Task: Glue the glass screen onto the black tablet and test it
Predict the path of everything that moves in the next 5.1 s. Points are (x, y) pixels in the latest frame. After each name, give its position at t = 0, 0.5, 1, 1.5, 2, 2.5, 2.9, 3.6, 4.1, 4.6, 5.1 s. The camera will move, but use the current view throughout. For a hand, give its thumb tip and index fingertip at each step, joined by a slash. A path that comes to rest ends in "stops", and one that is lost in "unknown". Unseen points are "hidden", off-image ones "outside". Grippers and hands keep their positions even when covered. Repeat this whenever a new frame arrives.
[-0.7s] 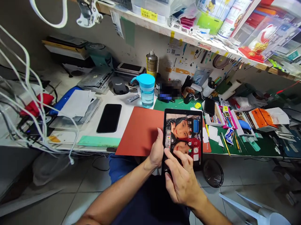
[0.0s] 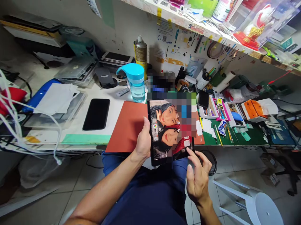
black tablet: (171, 131) (171, 134) (172, 138) (172, 139) (169, 134) (169, 138) (168, 144) (169, 141) (166, 132) (167, 132) (171, 134)
left hand: (146, 116)/(160, 111) (147, 121)/(165, 117) (152, 126)/(168, 121) (153, 128)/(169, 124) (147, 122)/(160, 117) (149, 122)/(160, 118) (147, 129)/(161, 122) (145, 131)/(160, 123) (141, 127)/(158, 122) (141, 128)/(159, 123) (143, 131)/(162, 128)
right hand: (190, 166)/(186, 156) (186, 154)/(183, 145) (185, 141)/(183, 131) (178, 143)/(174, 134) (182, 170)/(179, 160) (201, 157)/(200, 154) (203, 131)/(202, 123) (192, 145)/(194, 137) (162, 176)/(163, 163) (165, 170)/(164, 162) (154, 172)/(157, 160)

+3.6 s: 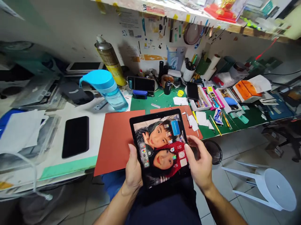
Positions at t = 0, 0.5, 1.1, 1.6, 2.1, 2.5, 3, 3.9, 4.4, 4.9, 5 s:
black tablet: (160, 149) (156, 138) (157, 138) (162, 139) (162, 139) (156, 139) (140, 135) (138, 135) (139, 139) (146, 149) (148, 150)
left hand: (131, 143)/(148, 130) (124, 141)/(145, 129) (124, 142)/(146, 130) (129, 144)/(152, 135) (129, 143)/(153, 134) (119, 146)/(143, 129) (104, 147)/(128, 123) (89, 154)/(120, 124) (94, 156)/(121, 128) (108, 157)/(133, 134) (111, 157)/(134, 135)
right hand: (186, 147)/(186, 137) (156, 193)/(157, 176) (158, 185)/(156, 175) (146, 191)/(147, 176) (151, 194)/(151, 180) (200, 167)/(198, 163) (222, 153)/(219, 151) unknown

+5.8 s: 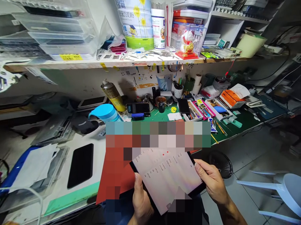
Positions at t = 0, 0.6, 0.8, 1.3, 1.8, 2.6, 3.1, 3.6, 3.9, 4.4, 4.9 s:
black tablet: (167, 176) (176, 179) (178, 180) (175, 176) (166, 166) (168, 164) (163, 158) (159, 154) (158, 153) (153, 152) (147, 154)
left hand: (135, 175)/(152, 162) (142, 181)/(152, 169) (140, 179)/(150, 167) (139, 175)/(151, 163) (132, 164)/(147, 156) (136, 159)/(148, 150) (133, 155)/(146, 145) (131, 153)/(143, 141) (129, 155)/(143, 140) (128, 155)/(143, 138) (125, 156)/(141, 139)
right hand: (195, 166)/(186, 166) (198, 132)/(191, 140) (194, 136)/(192, 142) (192, 137)/(192, 140) (192, 173)/(185, 170) (199, 168)/(190, 169) (198, 169)/(190, 172) (178, 181)/(177, 177) (183, 172)/(180, 179) (178, 175)/(177, 182) (161, 196)/(168, 198)

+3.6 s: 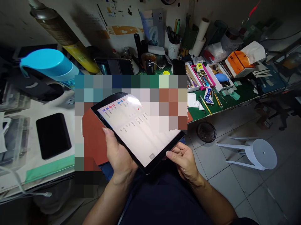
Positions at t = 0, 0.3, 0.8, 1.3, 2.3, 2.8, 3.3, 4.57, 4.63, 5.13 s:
black tablet: (139, 127) (137, 126) (132, 124) (128, 126) (123, 130) (147, 142) (142, 133) (144, 131) stops
left hand: (102, 126)/(121, 111) (99, 128)/(120, 109) (98, 128)/(120, 107) (93, 129)/(117, 108) (87, 135)/(110, 114) (125, 130)/(135, 130) (118, 136)/(123, 134) (149, 161)/(149, 162) (149, 160)/(149, 165) (146, 160)/(140, 174)
right hand: (166, 152)/(165, 147) (172, 143)/(169, 150) (167, 146)/(165, 151) (147, 166)/(156, 165) (181, 137)/(176, 134) (172, 141)/(164, 138) (166, 137)/(161, 133) (158, 166)/(145, 158) (158, 166)/(146, 157) (157, 171)/(139, 168)

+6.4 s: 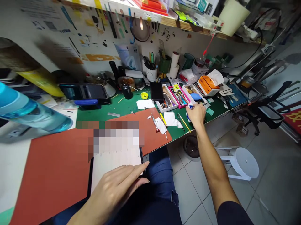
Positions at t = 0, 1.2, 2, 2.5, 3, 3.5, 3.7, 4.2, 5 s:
blue and white glue tube: (190, 113) (127, 165) (135, 166) (135, 166) (137, 163) (140, 162) (143, 161) (141, 160) (174, 83)
small white glue cap: (150, 117) (148, 121) (146, 156) (145, 155) (141, 159) (144, 159) (145, 159) (144, 158) (167, 77)
left hand: (143, 177)/(150, 164) (130, 172)/(132, 155) (135, 171)/(139, 156) (136, 171)/(140, 155) (136, 167)/(142, 151) (134, 166)/(143, 150) (137, 166)/(144, 151) (138, 165)/(145, 149) (131, 149)/(126, 124)
right hand: (188, 107)/(191, 107) (150, 122)/(146, 123) (149, 152)/(150, 149) (149, 153)/(151, 150) (147, 157)/(142, 157) (147, 152)/(156, 165) (147, 153)/(156, 163) (143, 154)/(155, 163) (169, 76)/(169, 80)

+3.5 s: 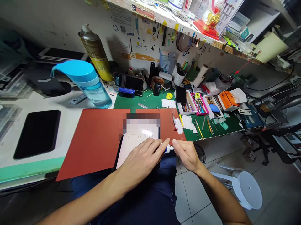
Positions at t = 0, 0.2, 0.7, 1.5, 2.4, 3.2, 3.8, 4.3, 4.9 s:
blue and white glue tube: (166, 149) (167, 150) (166, 148) (199, 91) hidden hidden hidden hidden hidden
small white glue cap: (172, 148) (171, 149) (171, 147) (196, 85) hidden hidden hidden hidden hidden
left hand: (160, 152)/(169, 141) (161, 153)/(169, 142) (161, 152)/(170, 141) (158, 137)/(161, 116) (171, 160)/(167, 131) (165, 188)/(156, 217) (148, 198)/outside (176, 182)/(183, 184) (201, 176)/(200, 170)
right hand: (175, 143)/(177, 156) (173, 144)/(176, 155) (170, 144)/(176, 155) (199, 85)/(196, 88) (169, 160)/(164, 155) (174, 206)/(175, 189) (150, 204)/(153, 191) (185, 187)/(185, 167) (211, 189)/(207, 172)

